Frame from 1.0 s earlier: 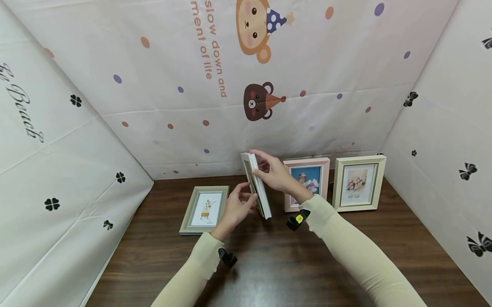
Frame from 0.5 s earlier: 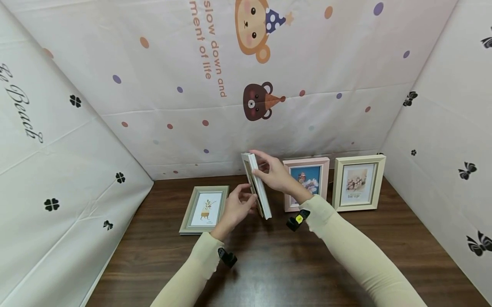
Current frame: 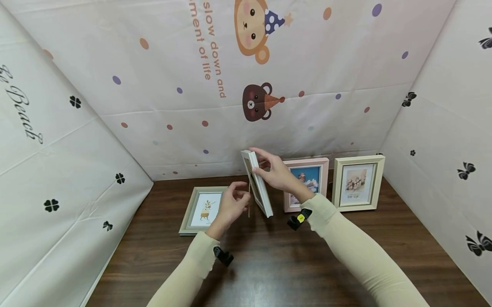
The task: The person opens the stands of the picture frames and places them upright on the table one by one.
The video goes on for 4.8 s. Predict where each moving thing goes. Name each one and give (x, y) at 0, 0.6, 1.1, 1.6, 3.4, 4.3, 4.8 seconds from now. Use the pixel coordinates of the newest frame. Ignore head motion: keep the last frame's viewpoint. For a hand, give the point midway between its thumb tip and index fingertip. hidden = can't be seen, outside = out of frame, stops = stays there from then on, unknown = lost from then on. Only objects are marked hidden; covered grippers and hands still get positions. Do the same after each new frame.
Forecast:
white picture frame with cat photo: (258, 183) (258, 183) (258, 183) (255, 181) (247, 185) (244, 184) (241, 184)
left hand: (250, 190) (244, 189) (243, 190) (241, 182) unknown
right hand: (252, 159) (253, 159) (251, 159) (248, 156) (239, 162) (249, 164) (257, 172)

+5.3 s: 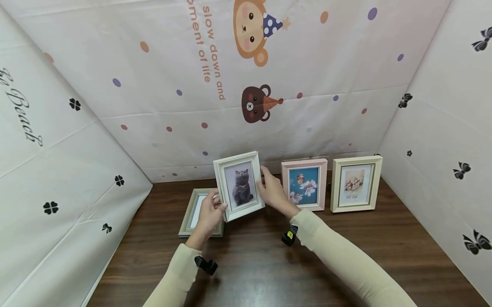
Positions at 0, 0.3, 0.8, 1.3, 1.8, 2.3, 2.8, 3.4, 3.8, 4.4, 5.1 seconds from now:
white picture frame with cat photo: (240, 185) (240, 185) (244, 184) (249, 186) (251, 189) stops
left hand: (226, 199) (227, 199) (228, 195) (232, 195) (235, 198) (236, 197) (238, 195) (238, 195) (237, 194) (218, 193) (191, 194)
right hand: (260, 173) (261, 175) (264, 178) (270, 182) (272, 187) (273, 188) (274, 189) (273, 188) (274, 189) (252, 197) (216, 199)

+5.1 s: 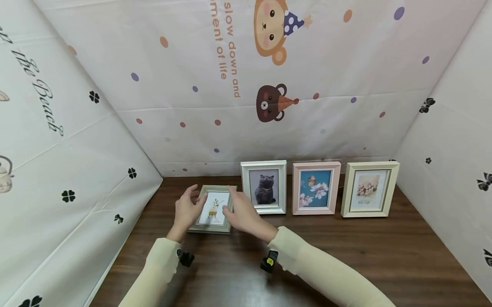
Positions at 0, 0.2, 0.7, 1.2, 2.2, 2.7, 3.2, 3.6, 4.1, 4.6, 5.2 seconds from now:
left hand: (202, 190) (198, 191) (195, 197) (197, 206) (193, 217) (193, 217) (193, 216) (193, 216) (193, 217) (193, 216) (190, 207)
right hand: (226, 196) (223, 196) (223, 200) (224, 204) (224, 213) (227, 219) (227, 219) (228, 219) (228, 218) (228, 218) (227, 195)

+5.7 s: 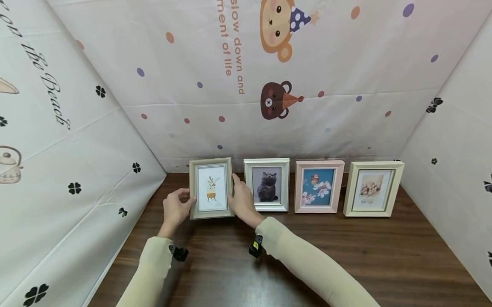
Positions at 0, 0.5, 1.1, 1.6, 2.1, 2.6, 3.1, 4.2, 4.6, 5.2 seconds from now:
gray-green picture frame with deer drawing: (211, 188) (210, 187) (209, 186) (211, 184) (211, 181) (217, 179) stops
left hand: (192, 195) (190, 194) (192, 193) (197, 192) (198, 188) (204, 186) (205, 186) (210, 186) (211, 186) (205, 181)
right hand: (232, 185) (231, 183) (230, 182) (228, 181) (223, 170) (208, 153) stops

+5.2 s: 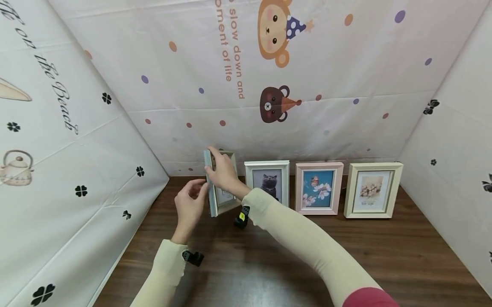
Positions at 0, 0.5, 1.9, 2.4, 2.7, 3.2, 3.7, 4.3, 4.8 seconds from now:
left hand: (207, 183) (207, 181) (217, 190) (216, 190) (213, 190) (207, 191) (204, 191) (205, 184) (210, 187)

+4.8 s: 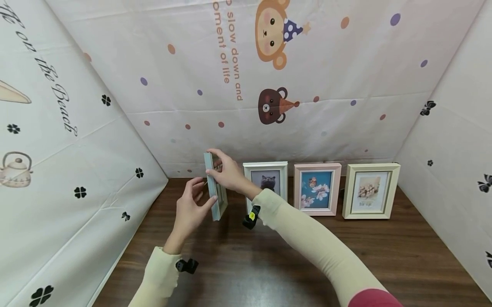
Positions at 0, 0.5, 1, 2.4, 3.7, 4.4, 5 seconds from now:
gray-green picture frame with deer drawing: (216, 186) (214, 186) (213, 189) (211, 191) (206, 188) (209, 185) (211, 185)
left hand: (209, 188) (213, 192) (213, 198) (211, 201) (194, 203) (194, 197) (197, 193)
right hand: (206, 160) (203, 161) (202, 164) (201, 165) (220, 177) (218, 182) (218, 187)

